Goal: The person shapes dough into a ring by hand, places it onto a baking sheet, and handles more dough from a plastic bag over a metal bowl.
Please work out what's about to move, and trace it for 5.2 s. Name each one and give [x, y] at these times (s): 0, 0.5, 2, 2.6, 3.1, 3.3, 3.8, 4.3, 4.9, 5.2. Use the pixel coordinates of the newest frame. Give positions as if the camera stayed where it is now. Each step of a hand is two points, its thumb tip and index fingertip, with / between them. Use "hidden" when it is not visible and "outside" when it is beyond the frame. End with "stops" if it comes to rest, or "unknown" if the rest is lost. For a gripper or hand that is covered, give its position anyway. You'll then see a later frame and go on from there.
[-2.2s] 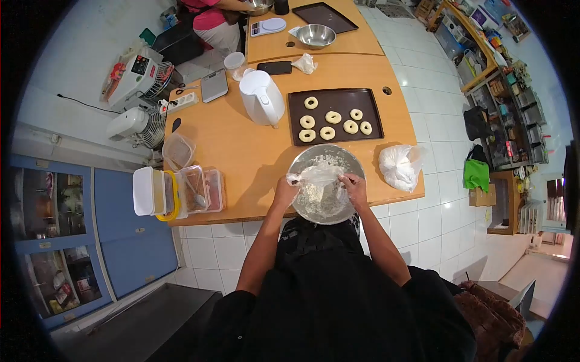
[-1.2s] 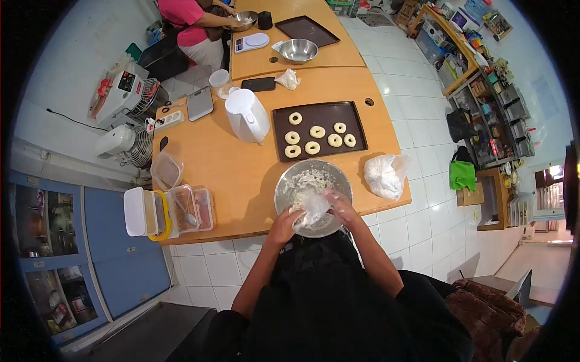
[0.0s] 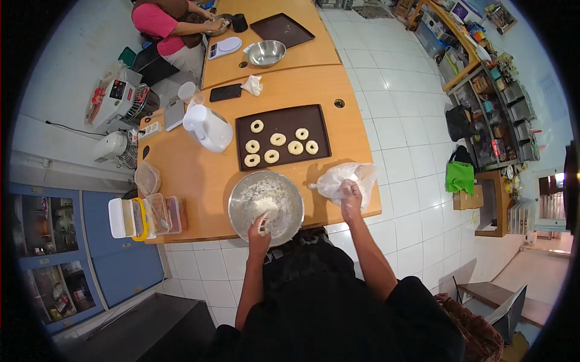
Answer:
empty clear plastic bag: [330, 186] [308, 199] stops
white plastic carrier bag: [355, 181] [348, 184] [348, 185] [347, 189] [347, 186] stops
small clear bag of white flour: hidden hidden hidden hidden hidden hidden hidden [314, 183] [275, 216] [277, 219]
left hand: [268, 226]/[267, 214] [271, 219]/[270, 207] [278, 225]/[279, 209] [271, 224]/[271, 209] [298, 218]/[302, 204] [334, 204]/[334, 191] [329, 193]/[328, 185] [296, 198]/[295, 180] [282, 229]/[269, 209] [277, 229]/[274, 213]
right hand: [342, 186]/[343, 180] [351, 183]/[356, 173] [359, 179]/[368, 182] [362, 189]/[372, 186] [364, 185]/[372, 183] [358, 187]/[367, 185] [360, 187]/[367, 182] [332, 189]/[327, 178] [276, 213]/[276, 203] [283, 213]/[279, 206]

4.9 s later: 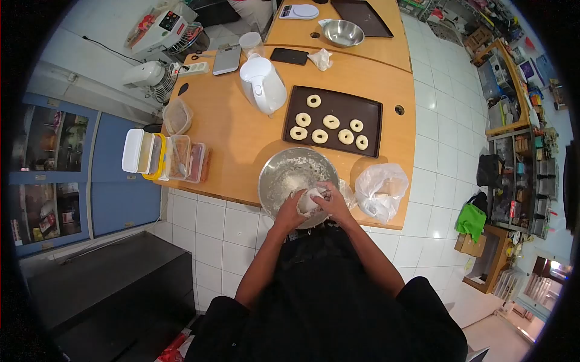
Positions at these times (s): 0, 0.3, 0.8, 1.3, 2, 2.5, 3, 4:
right hand: [313, 197]/[316, 187] [320, 200]/[318, 191] [323, 201]/[323, 198] [321, 199]/[321, 196] stops

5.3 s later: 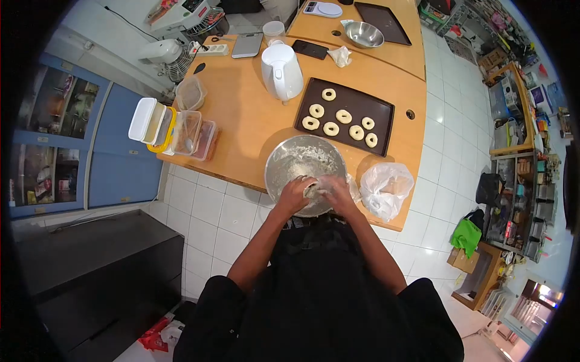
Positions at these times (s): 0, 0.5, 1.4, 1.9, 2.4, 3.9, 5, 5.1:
small clear bag of white flour: [314, 190] [308, 185] [308, 178] [306, 179] [302, 188] [313, 186] [321, 190] [321, 189]
left hand: [307, 197]/[315, 181] [306, 186]/[306, 174] [303, 169]/[300, 164] [302, 168]/[296, 165] [291, 167]/[287, 164] [310, 186]/[312, 177] [318, 202]/[316, 181] [317, 202]/[313, 182]
right hand: [324, 191]/[323, 180] [313, 184]/[312, 180] [313, 176]/[310, 172] [311, 176]/[310, 173] [310, 181]/[308, 177] [320, 179]/[321, 177] [396, 184]/[397, 181] [394, 182]/[397, 176]

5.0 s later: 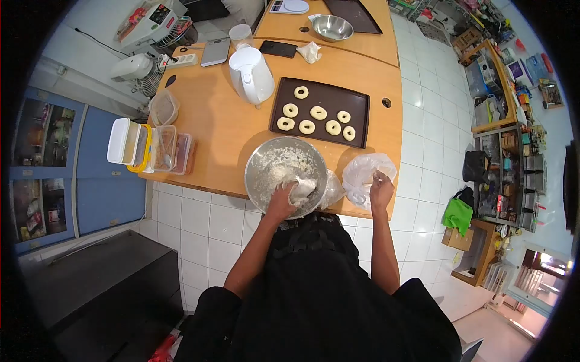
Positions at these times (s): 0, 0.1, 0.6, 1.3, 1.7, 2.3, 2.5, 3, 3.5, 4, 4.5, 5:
left hand: [301, 202]/[297, 182] [300, 202]/[294, 183] [290, 194]/[292, 176] [289, 188]/[290, 185] [285, 187]/[287, 178] [285, 200]/[289, 184] [287, 198]/[290, 185] [289, 198]/[287, 185] [287, 191]/[278, 181] [287, 193]/[284, 177] [290, 203]/[290, 182] [289, 196]/[289, 182]
right hand: [378, 175]/[380, 171] [376, 174]/[378, 167] [309, 188]/[311, 169] [302, 180]/[306, 180] [300, 174]/[300, 173] [304, 185]/[302, 183] [304, 187]/[303, 184] [304, 188]/[304, 186] [306, 188]/[305, 187] [308, 182]/[308, 177] [307, 188]/[305, 184] [299, 170]/[300, 170]

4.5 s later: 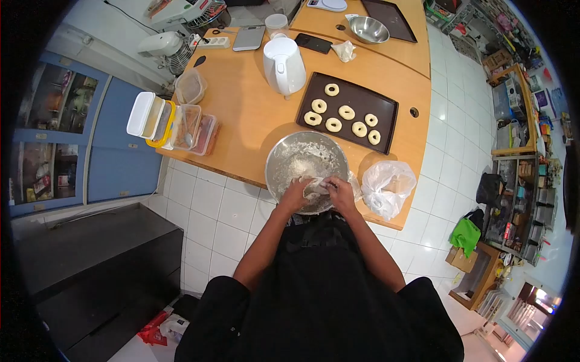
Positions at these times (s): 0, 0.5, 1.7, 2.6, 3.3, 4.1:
left hand: [307, 198]/[310, 178] [308, 192]/[309, 178] [306, 181]/[306, 179] stops
right hand: [327, 186]/[325, 181] [322, 167]/[323, 167] [320, 173]/[325, 173] [323, 175]/[328, 175] [320, 180]/[324, 183] [320, 179]/[324, 179]

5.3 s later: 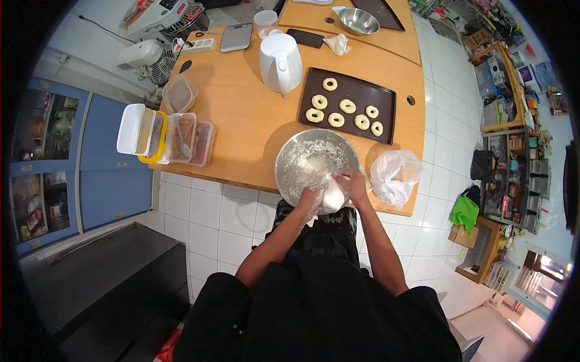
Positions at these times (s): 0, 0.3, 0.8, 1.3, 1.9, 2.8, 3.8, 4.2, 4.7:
left hand: [326, 184]/[325, 183] [325, 183]/[326, 183] [326, 183]/[323, 182] [326, 178]/[324, 182] [326, 177]/[323, 180] [321, 179]/[321, 181] [321, 196]/[322, 193] [321, 191]/[321, 191] [315, 190]/[319, 182]
right hand: [335, 176]/[339, 174] [336, 175]/[338, 175] [338, 174]/[340, 175] [340, 171]/[343, 169] [338, 173]/[341, 174] [338, 172]/[339, 173] [332, 187]/[334, 189] [333, 186]/[337, 189] [336, 183]/[335, 182]

